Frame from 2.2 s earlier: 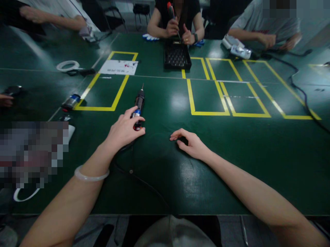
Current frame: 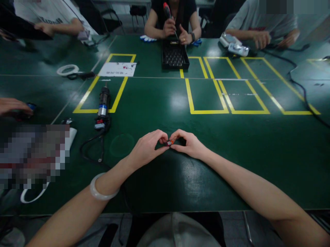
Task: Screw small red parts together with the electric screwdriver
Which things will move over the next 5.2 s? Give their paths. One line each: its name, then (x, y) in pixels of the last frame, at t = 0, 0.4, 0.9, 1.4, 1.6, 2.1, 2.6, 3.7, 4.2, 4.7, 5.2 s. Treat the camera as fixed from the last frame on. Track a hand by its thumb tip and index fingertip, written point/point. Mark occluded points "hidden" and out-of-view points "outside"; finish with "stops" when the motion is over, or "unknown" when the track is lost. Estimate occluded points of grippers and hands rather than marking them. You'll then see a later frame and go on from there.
black corded electric screwdriver: (103, 107) (103, 107) (103, 107) (103, 107) (103, 107) (103, 107) hidden (159, 121) (162, 123) (161, 124) (159, 122)
small red switch part: (168, 143) (168, 142) (168, 141) (168, 144) (169, 145) (171, 140) (171, 141) (174, 136) (171, 141) (169, 143) (163, 144)
left hand: (168, 146)/(166, 143) (168, 145)/(167, 143) (169, 144)/(167, 143) (168, 140)/(164, 146) (169, 142)/(166, 147) (149, 130)/(146, 134) unknown
right hand: (171, 147)/(171, 142) (172, 146)/(171, 141) (171, 144)/(170, 143) (167, 153)/(170, 143) (168, 150)/(171, 145) (172, 144)/(172, 140) (172, 144)/(171, 140) (175, 139)/(174, 135) (172, 144)/(172, 141) (173, 145)/(171, 142) (171, 148)/(167, 145)

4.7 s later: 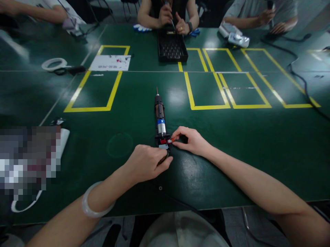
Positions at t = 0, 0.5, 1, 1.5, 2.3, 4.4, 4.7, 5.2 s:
black corded electric screwdriver: (161, 121) (159, 119) (147, 114) (95, 104) (91, 104) hidden (103, 106) (148, 114)
small red switch part: (170, 141) (164, 143) (149, 133) hidden hidden (170, 138) (170, 137) (172, 133)
left hand: (170, 157)/(160, 161) (170, 147)/(168, 133) (153, 135)/(152, 127) (105, 121)/(101, 113) (96, 119)/(90, 117) unknown
right hand: (174, 143)/(172, 140) (173, 147)/(168, 143) (174, 146)/(168, 143) (174, 144)/(170, 143) (174, 144)/(170, 143) (173, 142)/(173, 138) (174, 141)/(173, 138) (176, 136)/(174, 133)

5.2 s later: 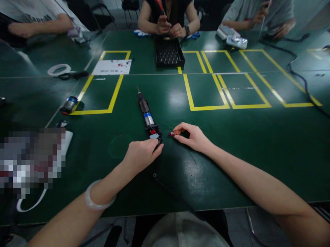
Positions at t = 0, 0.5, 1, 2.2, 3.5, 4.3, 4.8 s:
black corded electric screwdriver: (147, 115) (161, 120) (162, 120) (128, 108) (92, 109) stops
small red switch part: (172, 134) (171, 139) (170, 140) hidden (157, 136) (166, 144) (167, 143)
left hand: (161, 145)/(154, 149) (171, 157)/(163, 159) (172, 158)/(163, 160) (135, 127)/(135, 121) (158, 137)/(158, 131) (165, 148)/(164, 145) (125, 126)/(118, 127)
right hand: (176, 137)/(174, 134) (175, 142)/(173, 139) (174, 142)/(172, 140) (175, 142)/(171, 142) (174, 141)/(171, 142) (170, 149)/(169, 145) (170, 148)/(169, 143)

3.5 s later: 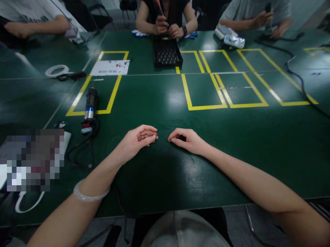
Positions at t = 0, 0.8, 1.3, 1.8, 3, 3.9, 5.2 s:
black corded electric screwdriver: (91, 110) (91, 110) (91, 110) (92, 110) (159, 117) (159, 116) (96, 105)
small red switch part: (156, 136) (165, 144) (166, 142) (167, 142) (171, 135) (166, 137) hidden
left hand: (156, 137)/(156, 131) (163, 147)/(163, 145) (123, 126)/(117, 127) (104, 134)/(89, 144) (170, 151)/(162, 154) (169, 139)/(167, 127) (101, 124)/(92, 118)
right hand: (172, 141)/(169, 141) (168, 149)/(167, 144) (169, 147)/(168, 143) (169, 145)/(169, 142) (173, 138)/(173, 135) (173, 139)/(168, 137) (175, 138)/(169, 132)

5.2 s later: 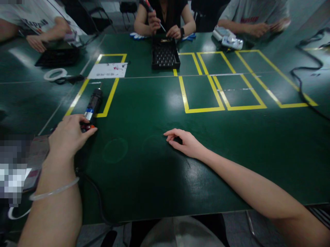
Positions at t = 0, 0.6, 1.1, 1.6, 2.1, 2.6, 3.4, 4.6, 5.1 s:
black corded electric screwdriver: (91, 110) (90, 111) (90, 111) (90, 111) (90, 111) (94, 110) (143, 121) (154, 124) (153, 122)
small red switch part: hidden (126, 125) (157, 142) (162, 149) (163, 146) (163, 145) (166, 137) (164, 143) (159, 144)
left hand: (97, 128)/(88, 122) (127, 126)/(129, 122) (156, 146)/(157, 142) (161, 153)/(161, 152) (123, 130)/(118, 129) (103, 136)/(93, 142) (159, 151)/(151, 154) (162, 157)/(154, 164) (165, 147)/(165, 139)
right hand: (170, 142)/(164, 137) (170, 142)/(163, 138) (166, 145)/(163, 143) (164, 153)/(163, 150) (166, 148)/(165, 144) (165, 147)/(165, 143) (171, 140)/(167, 134) (172, 142)/(168, 142) (171, 145)/(165, 146)

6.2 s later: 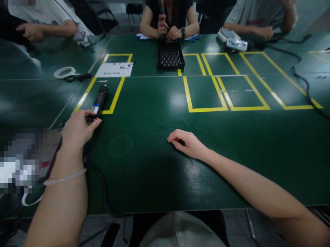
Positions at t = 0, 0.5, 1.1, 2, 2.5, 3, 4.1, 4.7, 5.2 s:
black corded electric screwdriver: (97, 105) (99, 105) (99, 105) (99, 105) (107, 104) (138, 114) (161, 120) (158, 118) (124, 110)
small red switch part: hidden (111, 114) (167, 140) (167, 141) (169, 138) (173, 132) (169, 138) (162, 139) hidden
left hand: (102, 119)/(96, 115) (116, 117)/(116, 114) (167, 143)/(167, 139) (111, 121)/(103, 124) (120, 124)/(111, 130) (160, 136)/(152, 140) (171, 153)/(160, 157) (165, 140)/(165, 135) (133, 126)/(133, 122)
right hand: (174, 142)/(169, 144) (174, 142)/(169, 143) (169, 143)/(169, 141) (170, 144)/(170, 140) (171, 142)/(171, 138) (176, 135)/(174, 130) (176, 137)/(170, 136) (172, 144)/(167, 140) (172, 144)/(167, 138)

